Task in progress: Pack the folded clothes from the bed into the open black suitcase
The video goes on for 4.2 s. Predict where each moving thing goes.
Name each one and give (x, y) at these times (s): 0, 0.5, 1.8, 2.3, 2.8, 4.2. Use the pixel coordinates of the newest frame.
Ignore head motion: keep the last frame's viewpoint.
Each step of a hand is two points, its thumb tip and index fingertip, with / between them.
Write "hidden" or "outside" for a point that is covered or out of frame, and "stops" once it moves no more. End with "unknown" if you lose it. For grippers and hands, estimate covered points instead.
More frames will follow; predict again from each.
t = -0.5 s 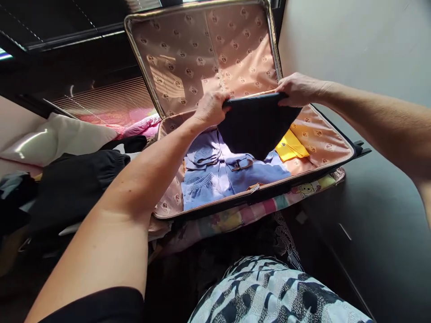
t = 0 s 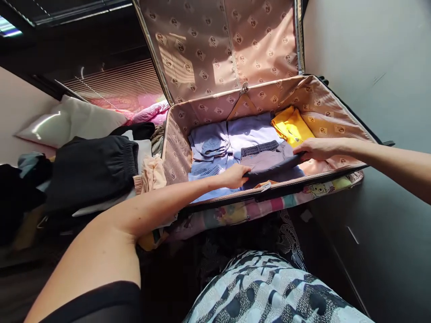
navy shorts with blue trim: (271, 161) (271, 159) (306, 166) (311, 140) (306, 152) (309, 151)
left hand: (245, 177)/(246, 179) (253, 175)/(261, 156) (296, 168)/(287, 155) (301, 122)/(301, 110) unknown
right hand: (295, 158)/(300, 156) (276, 156)/(269, 148) (323, 164)/(310, 157) (316, 147)/(312, 145) (314, 152)/(315, 149) (352, 141)/(343, 140)

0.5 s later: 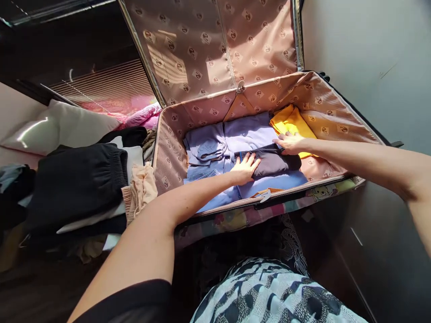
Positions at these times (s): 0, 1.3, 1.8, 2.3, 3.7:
navy shorts with blue trim: (271, 162) (307, 169) (312, 141) (307, 154) (311, 152)
left hand: (252, 179)/(260, 159) (297, 171)/(287, 157) (301, 123)/(300, 110) unknown
right hand: (276, 158)/(268, 151) (325, 166)/(311, 159) (318, 149)/(313, 146) (315, 153)/(316, 150) (357, 142)/(347, 141)

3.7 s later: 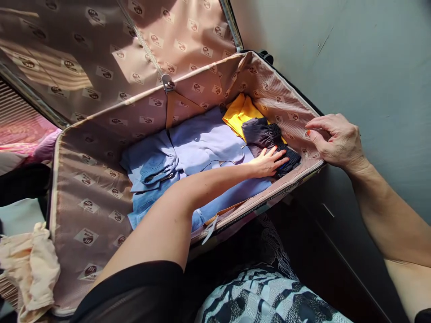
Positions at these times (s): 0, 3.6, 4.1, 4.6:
navy shorts with blue trim: (271, 145) (274, 154) stops
dark gray folded pants: hidden (103, 152) (191, 140) (242, 123)
left hand: (273, 171)/(289, 160) outside (134, 126)/(144, 124) (227, 113)/(225, 114)
right hand: (309, 130)/(301, 130) (311, 124)/(312, 126) (312, 128)/(310, 130) (314, 129)/(307, 131)

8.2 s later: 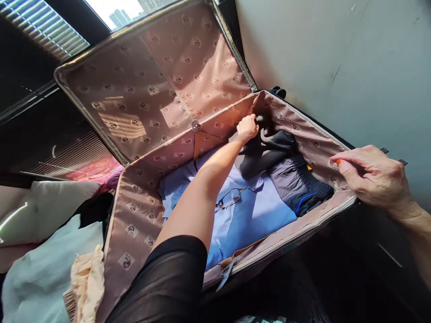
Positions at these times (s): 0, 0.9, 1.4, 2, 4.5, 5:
dark gray folded pants: (266, 148) (257, 148) (252, 148) (252, 149) (250, 144) (245, 154)

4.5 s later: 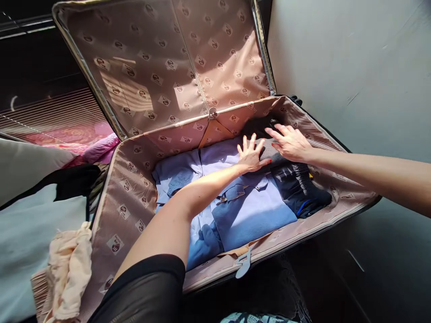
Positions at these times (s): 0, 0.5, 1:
dark gray folded pants: (267, 144) (260, 152) (255, 166)
left hand: (269, 161)/(265, 141) (260, 176)/(261, 152) (125, 227)/(123, 201)

